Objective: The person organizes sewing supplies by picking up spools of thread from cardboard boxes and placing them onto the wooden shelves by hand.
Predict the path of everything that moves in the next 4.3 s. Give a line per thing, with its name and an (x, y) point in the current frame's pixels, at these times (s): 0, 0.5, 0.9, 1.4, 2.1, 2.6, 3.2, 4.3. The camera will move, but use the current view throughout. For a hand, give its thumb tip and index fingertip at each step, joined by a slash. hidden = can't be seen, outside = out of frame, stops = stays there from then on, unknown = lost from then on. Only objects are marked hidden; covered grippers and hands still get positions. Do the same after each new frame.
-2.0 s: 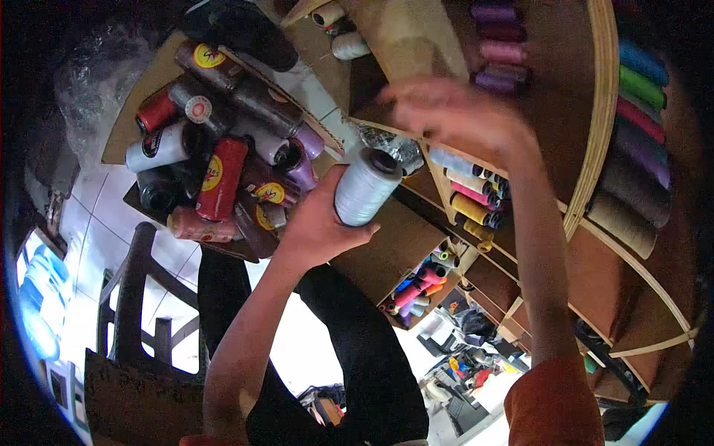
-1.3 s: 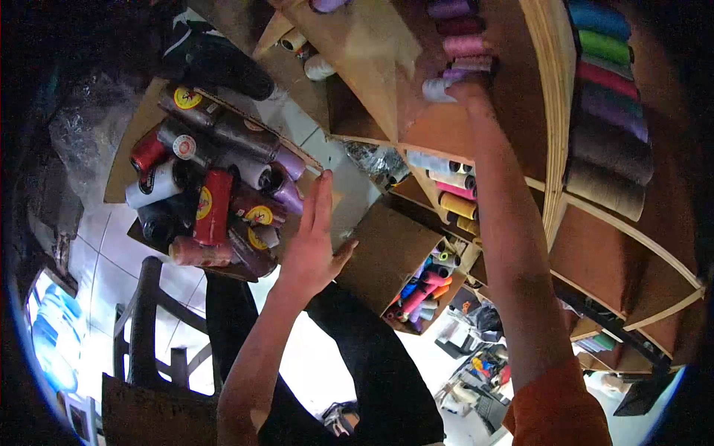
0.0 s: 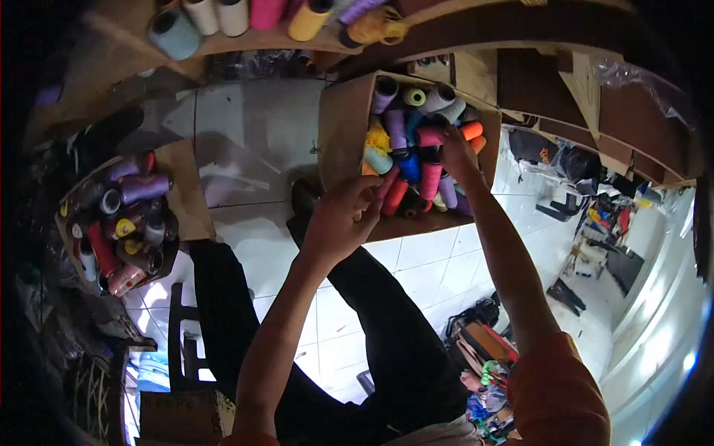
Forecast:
bright pink thread spool: (430, 143) (420, 180) (389, 190) (395, 193) (367, 171) (345, 170) (308, 173) hidden
deep pink thread spool: (430, 181) (431, 173) (433, 167) (420, 165) (393, 161) (399, 183) (368, 175) hidden
large grey thread spool: (451, 111) (451, 111) (451, 111) (451, 111) (441, 149) (379, 171) (343, 170) hidden
slim grey thread spool: (438, 97) (438, 97) (438, 97) (438, 97) (438, 97) (438, 97) hidden (171, 291)
cream thread spool with green core: (415, 97) (415, 97) (415, 97) (415, 97) (415, 97) (415, 97) (415, 97) (190, 260)
left hand: (376, 204)/(379, 182) (419, 188)/(406, 155) (399, 185)/(391, 170) (391, 173)/(406, 162) (340, 151)/(371, 140) (319, 154)/(378, 136) (265, 166)/(356, 131) unknown
right hand: (442, 148)/(433, 131) (426, 183)/(435, 160) (429, 165)/(449, 158) (427, 173)/(441, 149) (438, 175)/(441, 154) (444, 113)/(471, 96) (414, 98)/(431, 83) (137, 273)/(136, 201)

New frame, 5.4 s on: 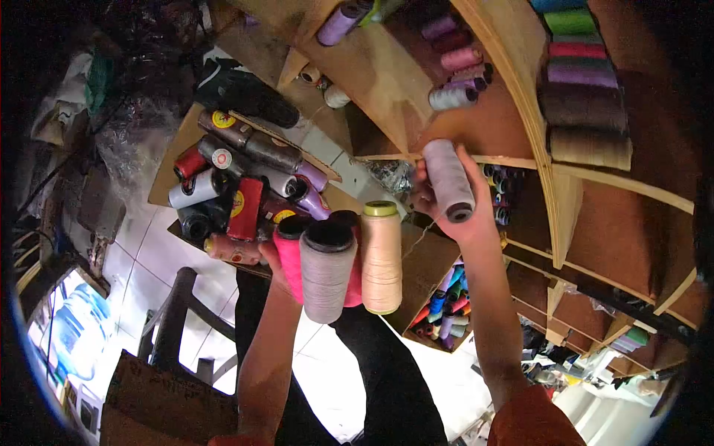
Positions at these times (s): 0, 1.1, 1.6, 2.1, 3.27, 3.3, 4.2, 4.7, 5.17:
bright pink thread spool: hidden hidden hidden hidden (270, 215) (270, 215) (309, 201) stops
deep pink thread spool: hidden hidden hidden hidden (308, 202) (307, 203) (345, 193) (343, 194) (395, 96)
large grey thread spool: hidden hidden hidden hidden (422, 119) (424, 119) (452, 74) (427, 65) (427, 65)
slim grey thread spool: (448, 180) (429, 108) stops
cream thread spool with green core: hidden hidden (396, 180) (428, 125) hidden hidden (433, 125) stops
right hand: (463, 149)/(431, 151) (425, 111)/(440, 105) (404, 160)/(401, 153) (436, 130)/(446, 113) (423, 124)/(436, 106) (424, 122)/(437, 103) (452, 53)/(460, 50) (335, 153)/(334, 133) (422, 89)/(424, 81)

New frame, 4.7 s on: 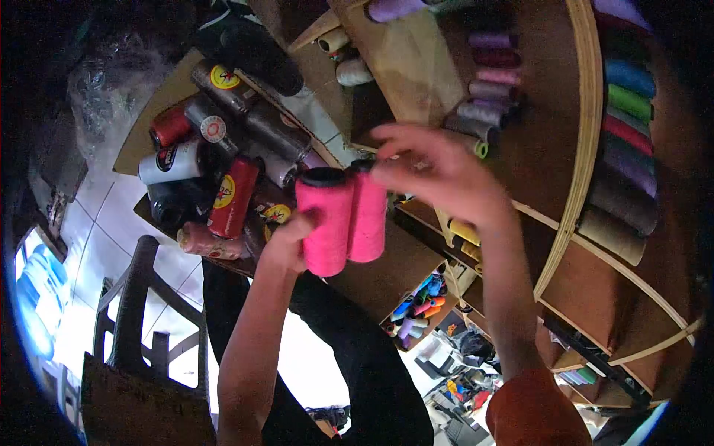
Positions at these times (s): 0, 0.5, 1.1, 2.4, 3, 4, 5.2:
bright pink thread spool: (324, 222) (328, 223) (336, 226) (465, 103) stops
deep pink thread spool: (366, 213) (452, 114) (475, 93) (481, 89) stops
lavender thread spool: hidden hidden hidden hidden hidden (438, 334) (426, 326)
left hand: (300, 218)/(342, 191) (331, 219)/(363, 179) (345, 224)/(363, 189) (355, 228)/(336, 176) (394, 268)/(392, 264) (431, 328)/(432, 313) (434, 330)/(422, 316)
right hand: (381, 172)/(378, 140) (487, 120)/(486, 107) (485, 84)/(499, 74) (468, 97)/(483, 84) (451, 227)/(451, 218) (428, 326)/(427, 318) (421, 306)/(418, 319)

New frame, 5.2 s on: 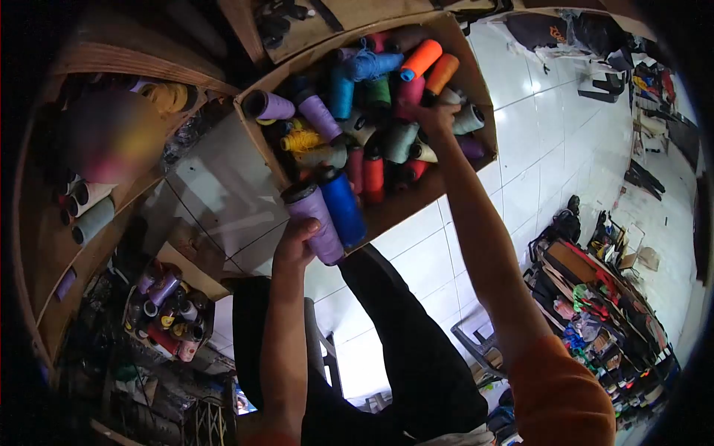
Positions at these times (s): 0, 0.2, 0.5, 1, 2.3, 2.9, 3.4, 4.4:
royal blue thread spool: (341, 206) (342, 205) (331, 200) (296, 208) (136, 409) (141, 386) (142, 374) hidden
lavender thread spool: (314, 223) (315, 221) (305, 215) (279, 220) (148, 375) (167, 353) (170, 340) (169, 326)
rose pink thread spool: (409, 94) (409, 94) (411, 89) (411, 119) (166, 390) (163, 371) (162, 359) (145, 345)
beige-grey thread spool: (451, 98) (451, 98) (451, 98) (436, 125) (107, 361) (69, 280) (67, 250) (66, 246)
left hand: (316, 225)/(335, 177) (315, 221)/(328, 176) (267, 207)/(323, 165) (238, 212)/(297, 169) (154, 397)/(132, 346) (159, 376)/(144, 341) (158, 366)/(149, 327) (152, 344)/(147, 322)
right hand: (407, 99)/(448, 105) (397, 98)/(464, 108) (399, 102)/(466, 105) (408, 130)/(447, 125) (128, 354)/(122, 319) (67, 274)/(63, 262) (62, 245)/(53, 234) (153, 357)/(126, 328)

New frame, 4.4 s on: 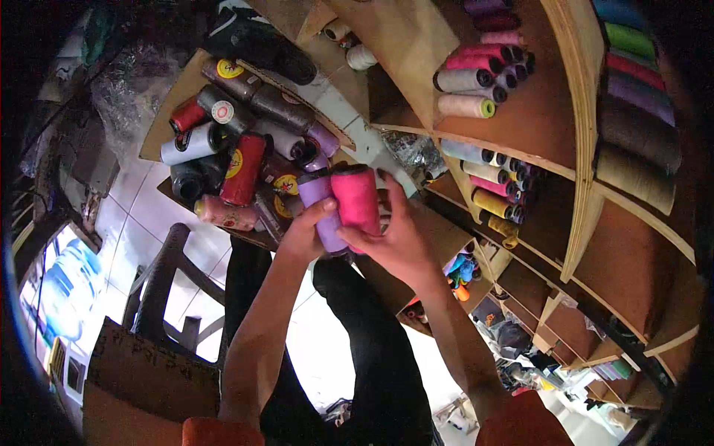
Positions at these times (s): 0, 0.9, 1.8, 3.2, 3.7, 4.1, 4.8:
royal blue thread spool: hidden (343, 206) (463, 47) (469, 25) (468, 7) hidden hidden
lavender thread spool: (322, 212) (318, 211) (325, 211) (339, 191) (348, 139) (481, 26) (472, 33)
rose pink thread spool: (356, 206) (440, 95) (421, 74) stops
left hand: (330, 203)/(343, 184) (327, 205)/(337, 187) (339, 215)/(351, 175) (321, 172)/(355, 161) (294, 160)/(332, 133) (320, 171)/(320, 133) (319, 178)/(318, 137)
right hand: (346, 228)/(381, 171) (449, 100)/(459, 76) (465, 59)/(459, 56) (474, 3)/outside (384, 133)/(387, 108) (484, 21)/(500, 13) (475, 21)/(494, 7)

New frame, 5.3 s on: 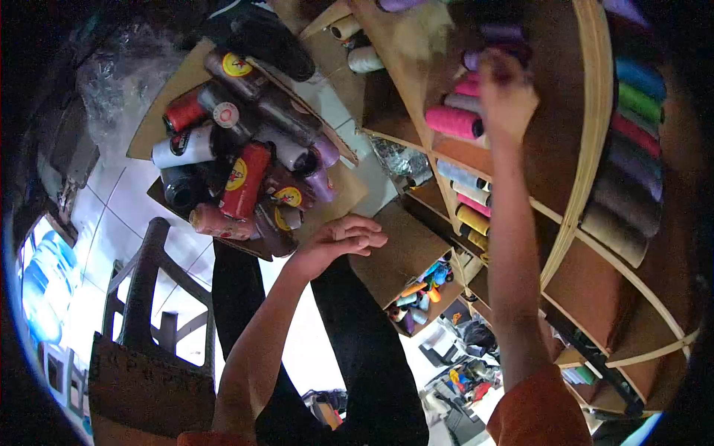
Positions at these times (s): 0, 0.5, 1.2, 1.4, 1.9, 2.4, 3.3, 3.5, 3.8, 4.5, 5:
dull orange thread spool: hidden (439, 302) (431, 302) (433, 315) (440, 310) hidden hidden (468, 338) (471, 339) (472, 337) hidden
teal thread spool: hidden hidden (443, 280) (443, 280) (438, 284) (433, 289) (440, 315) (458, 318) (462, 318) (462, 319) (432, 307)
purple thread spool with black cone: hidden hidden (451, 285) (451, 285) (451, 285) (440, 317) (445, 328) (460, 332) (463, 334) (463, 331) (452, 315)
mustard yellow thread spool: hidden hidden hidden hidden hidden hidden hidden hidden hidden (419, 316) (469, 346)
small ivory thread spool: hidden hidden (430, 322) (430, 322) (430, 322) (430, 322) (430, 322) (430, 322) (430, 322) (434, 326) (494, 350)
left hand: (365, 239)/(378, 227) (394, 287)/(396, 284) (438, 302)/(433, 292) (432, 307)/(427, 295) (437, 291)/(432, 288) (434, 291)/(427, 275) (441, 320)/(442, 299) (452, 326)/(460, 312) (456, 325)/(463, 314) (458, 326)/(462, 304) (444, 319)/(444, 286)
right hand: (482, 63)/(490, 55) (415, 297)/(413, 293) (422, 304)/(418, 303) (431, 318)/(427, 313) (424, 263)/(439, 273) (431, 316)/(437, 301) (452, 329)/(442, 314) (414, 310)/(424, 307) (398, 318)/(417, 305) (419, 324)/(433, 318) (469, 355)/(483, 328)

